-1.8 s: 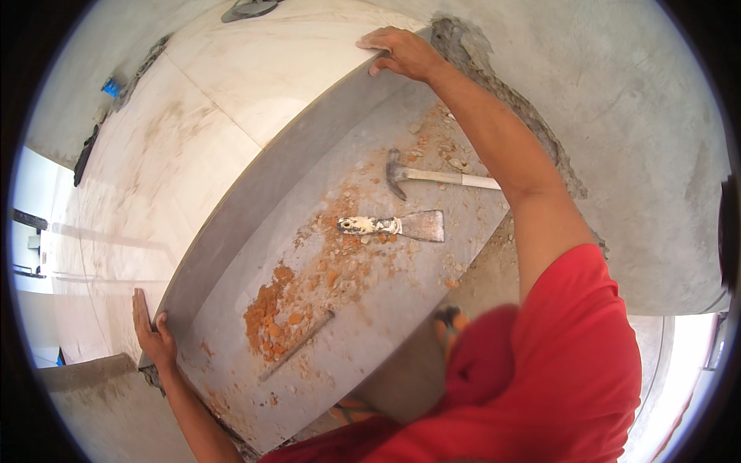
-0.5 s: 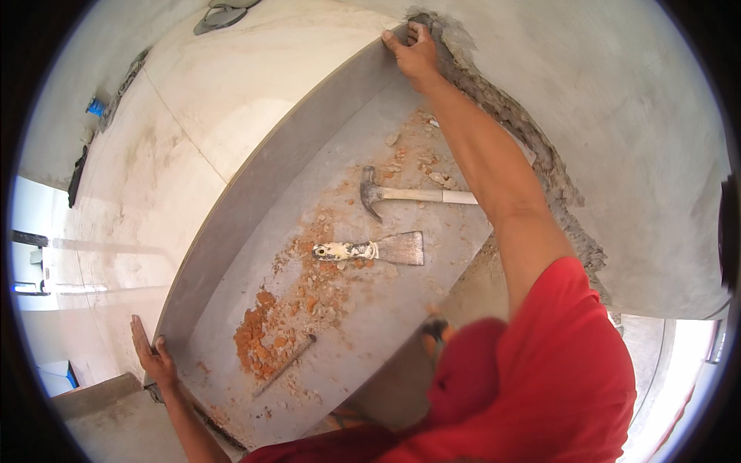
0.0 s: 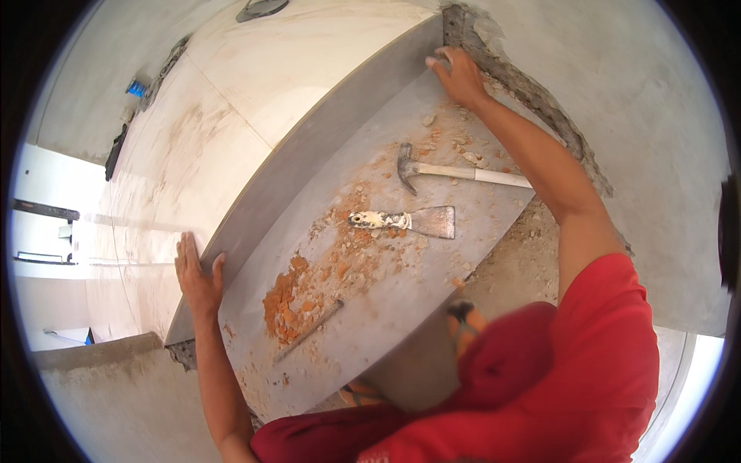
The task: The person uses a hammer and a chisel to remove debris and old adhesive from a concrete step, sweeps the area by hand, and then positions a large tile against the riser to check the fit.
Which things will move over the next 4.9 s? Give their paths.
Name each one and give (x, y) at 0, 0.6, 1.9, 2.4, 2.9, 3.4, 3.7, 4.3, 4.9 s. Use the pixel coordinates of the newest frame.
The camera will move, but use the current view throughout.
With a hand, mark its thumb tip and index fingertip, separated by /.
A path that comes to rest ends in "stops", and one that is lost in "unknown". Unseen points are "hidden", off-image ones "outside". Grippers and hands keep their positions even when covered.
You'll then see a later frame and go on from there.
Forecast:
claw hammer with white handle: (449, 172) (449, 172) (449, 172) (419, 213) (429, 208) (348, 115) (299, 78) (293, 78) (293, 76)
putty knife with worn handle: (404, 221) (404, 221) (404, 221) (404, 221) (404, 221) (404, 221) (404, 221) (404, 221) (363, 258)
steel rebar chisel: (309, 331) (309, 331) (309, 331) (309, 331) (309, 331) (314, 326) (312, 317) (171, 219) (183, 214)
long gray tile: (286, 166) (299, 160) (299, 161) (300, 158) (297, 162) (289, 169) stops
left hand: (218, 257)/(188, 233) (216, 257)/(195, 227) (213, 269)/(186, 242) (212, 269)/(185, 242) (216, 266)/(186, 241) (319, 337)/(304, 326) (312, 331)/(301, 320) (167, 235)/(163, 240) (176, 225)/(173, 227)
right hand: (428, 61)/(439, 48) (397, 125)/(395, 115) (452, 84)/(452, 74) (368, 182)/(359, 170) (429, 223)/(427, 201) (348, 126)/(349, 109) (288, 82)/(290, 70) (283, 82)/(284, 71) (365, 221)/(346, 229)

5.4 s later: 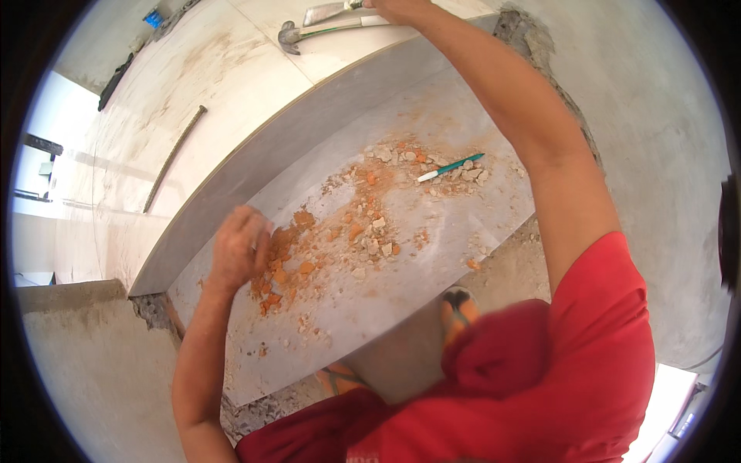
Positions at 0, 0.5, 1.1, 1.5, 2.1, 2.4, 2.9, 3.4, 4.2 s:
putty knife with worn handle: (343, 7) (359, 11) stops
green pen with white cap: (450, 168) (447, 169) (483, 30) (466, 18) (449, 7) (443, 4) stops
long gray tile: (299, 125) (299, 125) (299, 125) (299, 125) (299, 125) (299, 125) (299, 125) (298, 136) (284, 141)
left hand: (262, 223)/(261, 224) (324, 194)/(321, 189) (446, 156)/(443, 125) (557, 236)/(559, 202) (546, 169)/(534, 136) (530, 276)/(551, 255) (303, 241)/(312, 226) (249, 166)/(226, 135) (210, 181)/(196, 147)
right hand: (368, 2)/outside (460, 161)/(465, 159) (464, 27)/(470, 28) outside outside (479, 92)/(483, 79) (507, 89)/(501, 79) (414, 149)/(412, 127) (265, 395)/(245, 368)

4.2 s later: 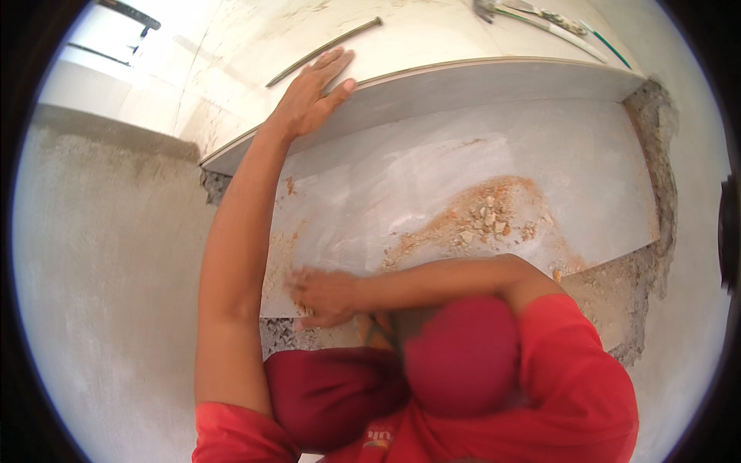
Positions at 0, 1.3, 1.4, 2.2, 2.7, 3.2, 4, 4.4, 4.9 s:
long gray tile: (417, 93) (402, 98) (407, 94) (420, 87) (434, 87) (428, 72) (434, 94) (429, 95) (425, 97)
left hand: (361, 88)/(349, 54) (355, 103)/(360, 49) (356, 104)/(361, 50) (340, 108)/(336, 55) (339, 109)/(340, 59) (332, 104)/(335, 60) (356, 91)/(347, 55) (349, 90)/(345, 57) (363, 100)/(349, 57)
right hand: (300, 320)/(289, 285) (304, 287)/(294, 265) (311, 284)/(300, 265) (371, 319)/(343, 272) (349, 321)/(330, 295) (513, 222)/(542, 190) (540, 64)/(549, 49) (505, 68)/(512, 51) (510, 67)/(517, 46)

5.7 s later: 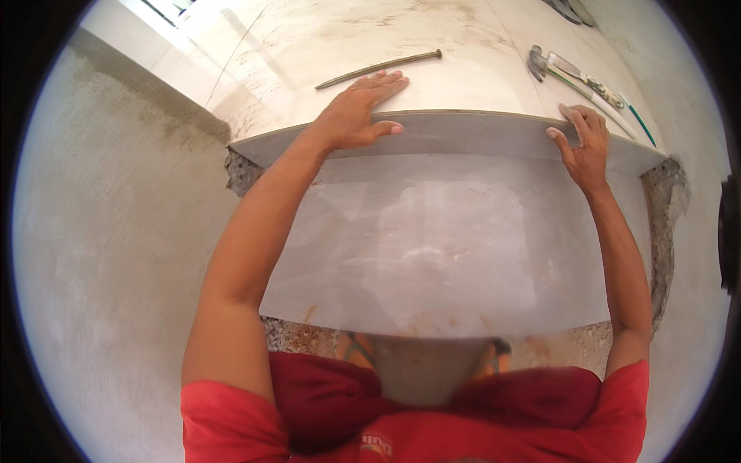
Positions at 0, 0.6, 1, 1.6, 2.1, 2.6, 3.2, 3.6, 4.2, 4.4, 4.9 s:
long gray tile: (452, 133) (449, 134) (453, 132) (458, 133) (463, 133) (492, 135) (496, 130) (476, 129) (463, 131) (470, 136) (487, 139)
left hand: (400, 129)/(407, 81) (310, 163)/(300, 146) (259, 146)/(254, 164) (252, 140)/(249, 160) (251, 141)/(248, 163) (327, 125)/(305, 96) (343, 115)/(341, 85) (347, 136)/(346, 97) (350, 144)/(348, 101) (344, 144)/(343, 101) (344, 140)/(346, 97)
right hand: (551, 130)/(563, 109) (552, 136)/(563, 110) (554, 133)/(566, 109) (499, 125)/(514, 101) (491, 119)/(506, 107) (489, 120)/(506, 112) (507, 118)/(511, 102) (543, 136)/(542, 116) (547, 144)/(548, 124) (546, 146)/(541, 119) (535, 152)/(531, 122)

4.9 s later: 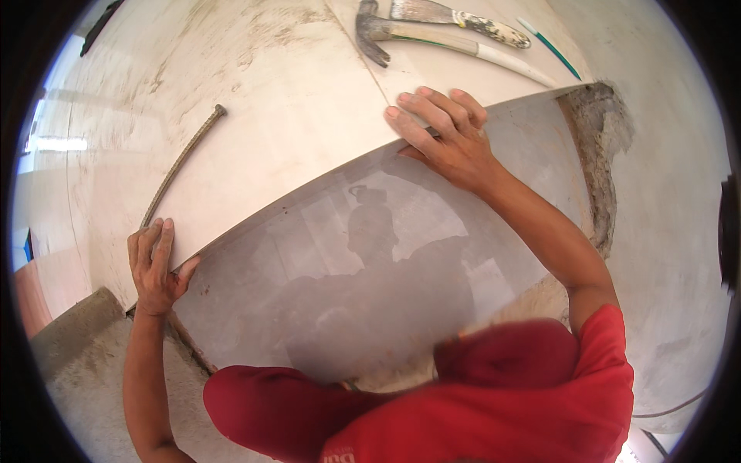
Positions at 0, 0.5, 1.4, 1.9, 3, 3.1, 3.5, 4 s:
long gray tile: (336, 172) (369, 151) (375, 145) (386, 143) (316, 187) (331, 181) (383, 150) (377, 148)
left hand: (198, 256)/(168, 217) (271, 196)/(271, 121) (268, 199)/(267, 121) (283, 191)/(263, 127) (331, 180)/(308, 109) (321, 187)/(303, 114) (293, 191)/(269, 128) (289, 186)/(273, 123)
right hand: (406, 145)/(387, 123) (398, 131)/(375, 115) (410, 161)/(431, 168) (419, 153)/(440, 164) (393, 164)/(421, 173) (411, 161)/(437, 173) (571, 103)/(572, 103) (500, 57)/(525, 19)

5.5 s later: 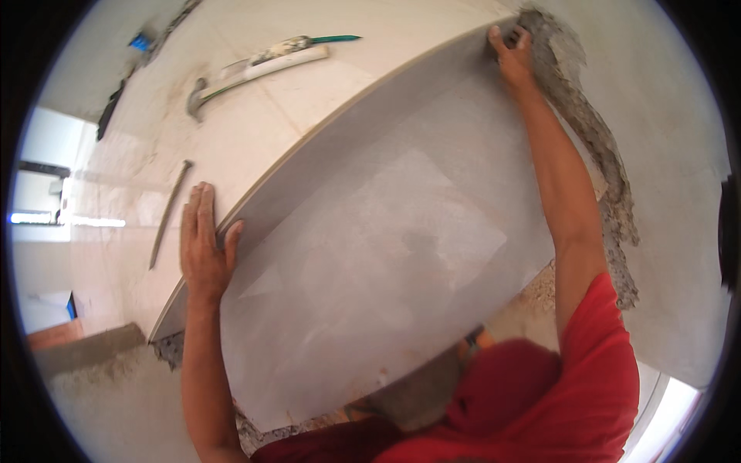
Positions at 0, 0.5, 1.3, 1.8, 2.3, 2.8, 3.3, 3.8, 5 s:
long gray tile: (318, 153) (289, 183) (280, 186) (275, 196) (277, 192) (290, 180) (292, 172) (306, 177) (302, 179)
left hand: (233, 221)/(206, 186) (183, 340)/(184, 341) (166, 315)/(175, 329) (179, 294)/(174, 324) (175, 300)/(166, 327) (171, 304)/(166, 331) (155, 321)/(171, 328) (164, 306)/(148, 322) (216, 263)/(198, 257)
right hand: (487, 26)/(512, 27) (490, 27)/(515, 32) (489, 21)/(516, 25) (498, 21)/(522, 25) (496, 21)/(520, 25) (490, 21)/(516, 27) (484, 23)/(517, 27) (492, 31)/(519, 29) (370, 106)/(387, 87)

